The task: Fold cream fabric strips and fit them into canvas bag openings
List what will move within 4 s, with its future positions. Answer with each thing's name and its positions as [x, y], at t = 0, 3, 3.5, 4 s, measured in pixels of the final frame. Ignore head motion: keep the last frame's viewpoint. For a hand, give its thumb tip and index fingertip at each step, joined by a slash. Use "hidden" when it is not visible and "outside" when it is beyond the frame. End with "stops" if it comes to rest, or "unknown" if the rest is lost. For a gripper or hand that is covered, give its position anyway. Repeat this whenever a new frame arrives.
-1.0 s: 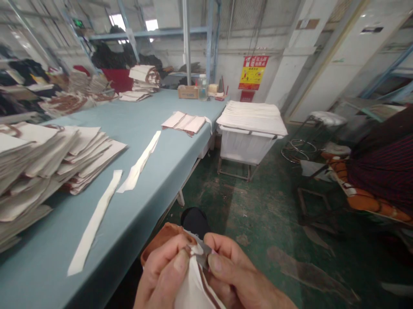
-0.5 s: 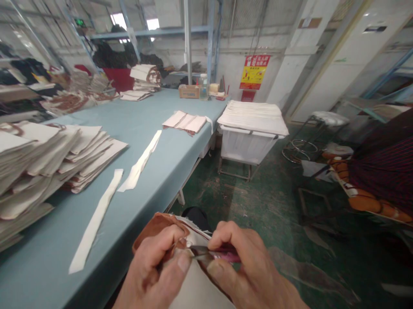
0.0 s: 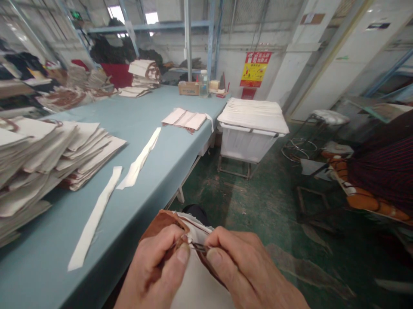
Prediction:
cream canvas bag with brown lining: [192, 273] hidden hidden outside
pink thread snips: [204, 248] [159, 296] [158, 300] [157, 288]
right hand: [209, 245]/[210, 268] [148, 297]/[160, 301] [146, 305]/[154, 303] [149, 290]/[155, 297]

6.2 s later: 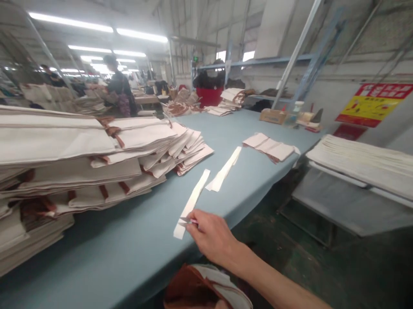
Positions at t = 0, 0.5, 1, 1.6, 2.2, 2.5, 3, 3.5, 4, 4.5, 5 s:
cream canvas bag with brown lining: hidden hidden [213, 285] [299, 306] outside outside outside outside outside outside outside
pink thread snips: [190, 221] [164, 198] [173, 186] stops
right hand: [190, 225]/[188, 226] [160, 208]/[161, 203] [187, 187]/[184, 182] [296, 283]/[298, 282] [318, 303]/[314, 300] [316, 304]/[313, 303] [309, 302]/[315, 303] [299, 275]/[306, 279] [311, 273]/[309, 275] [308, 293]/outside [307, 307]/outside

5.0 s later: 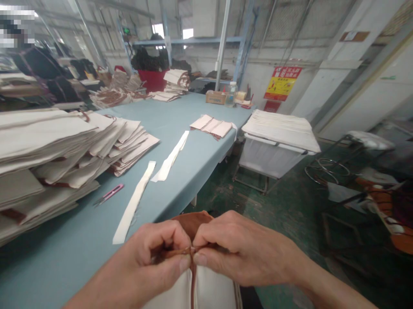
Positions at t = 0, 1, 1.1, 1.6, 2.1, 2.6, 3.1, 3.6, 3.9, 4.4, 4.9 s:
cream canvas bag with brown lining: [197, 275] [197, 283] [197, 284] [196, 281] [203, 292] [205, 295] [196, 280] [195, 268] [188, 266] [176, 270] [187, 275]
left hand: [188, 257]/[175, 266] [188, 257]/[178, 266] [187, 256]/[179, 264] [195, 257]/[179, 269] [188, 250]/[180, 271] [181, 252]/[186, 268] [187, 251]/[182, 275] [182, 246]/[173, 261] [176, 244]/[168, 258] [169, 248]/[163, 261] [165, 246]/[170, 262]
right hand: [195, 258]/[208, 271] [204, 246]/[210, 259] [204, 245]/[212, 257] [205, 252]/[211, 262] [203, 262]/[211, 263] [202, 256]/[212, 261] [203, 258]/[210, 263] [191, 252]/[200, 253] [193, 235]/[190, 242] [183, 239]/[183, 249] [187, 254]/[197, 252]

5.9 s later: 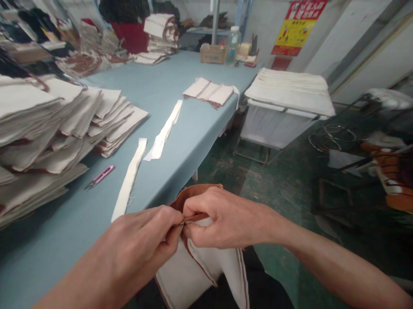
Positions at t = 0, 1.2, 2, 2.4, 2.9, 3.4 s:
cream canvas bag with brown lining: [200, 256] [154, 257] [131, 277] stops
left hand: [174, 218]/[182, 234] [162, 270]/[171, 271] [109, 251]/[119, 236] [117, 233]/[120, 216] [126, 234]/[127, 219] [122, 231]/[128, 216]
right hand: [192, 231]/[203, 231] [130, 218]/[131, 217] [123, 211]/[127, 215] [122, 215]/[125, 217] [122, 210]/[123, 214] [124, 217]/[119, 216]

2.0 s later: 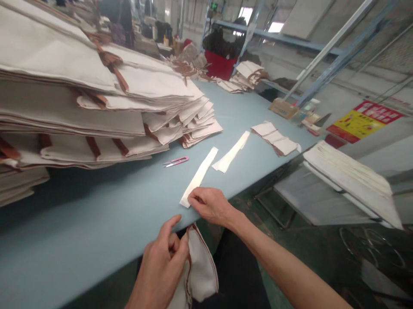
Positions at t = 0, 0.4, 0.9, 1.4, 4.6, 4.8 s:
cream fabric strip: [199, 176] [199, 176] [199, 176] [201, 174] [266, 149] [292, 178]
left hand: [185, 233]/[181, 220] [191, 219]/[188, 202] [189, 222]/[188, 208] [188, 218]/[191, 205] [293, 240]/[273, 225] [310, 229]/[280, 206]
right hand: [192, 199]/[191, 204] [192, 203]/[192, 206] [195, 198]/[193, 203] [195, 206]/[193, 204] [324, 137]/[311, 150] [375, 175]/[337, 183]

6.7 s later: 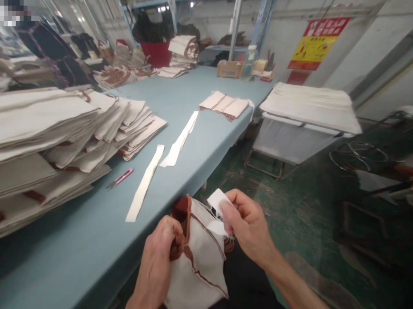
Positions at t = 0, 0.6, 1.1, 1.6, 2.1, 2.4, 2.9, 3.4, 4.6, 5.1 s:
cream canvas bag with brown lining: [197, 253] [167, 286] [168, 289] [204, 266] [192, 290] [197, 278] [203, 282] [203, 283] [212, 278] [210, 281]
cream fabric strip: [218, 210] [180, 276] [180, 267] [209, 262] [202, 252] [205, 254] [209, 250] [213, 251] [222, 256] [225, 262]
left hand: [173, 220]/[181, 244] [147, 267]/[146, 271] [156, 257]/[160, 272] [182, 265]/[183, 231] [188, 248]/[189, 257] [191, 243]/[197, 237] [199, 251]/[206, 239] [198, 246]/[205, 245] [205, 240]/[207, 261] [209, 243]/[219, 253]
right hand: [219, 202]/[221, 215] [175, 275]/[185, 284] [178, 262]/[190, 270] [199, 256]/[216, 269] [195, 251]/[203, 264] [198, 251]/[205, 266] [207, 246]/[208, 260] [206, 247]/[208, 261] [222, 246]/[225, 242] [211, 240]/[216, 246]

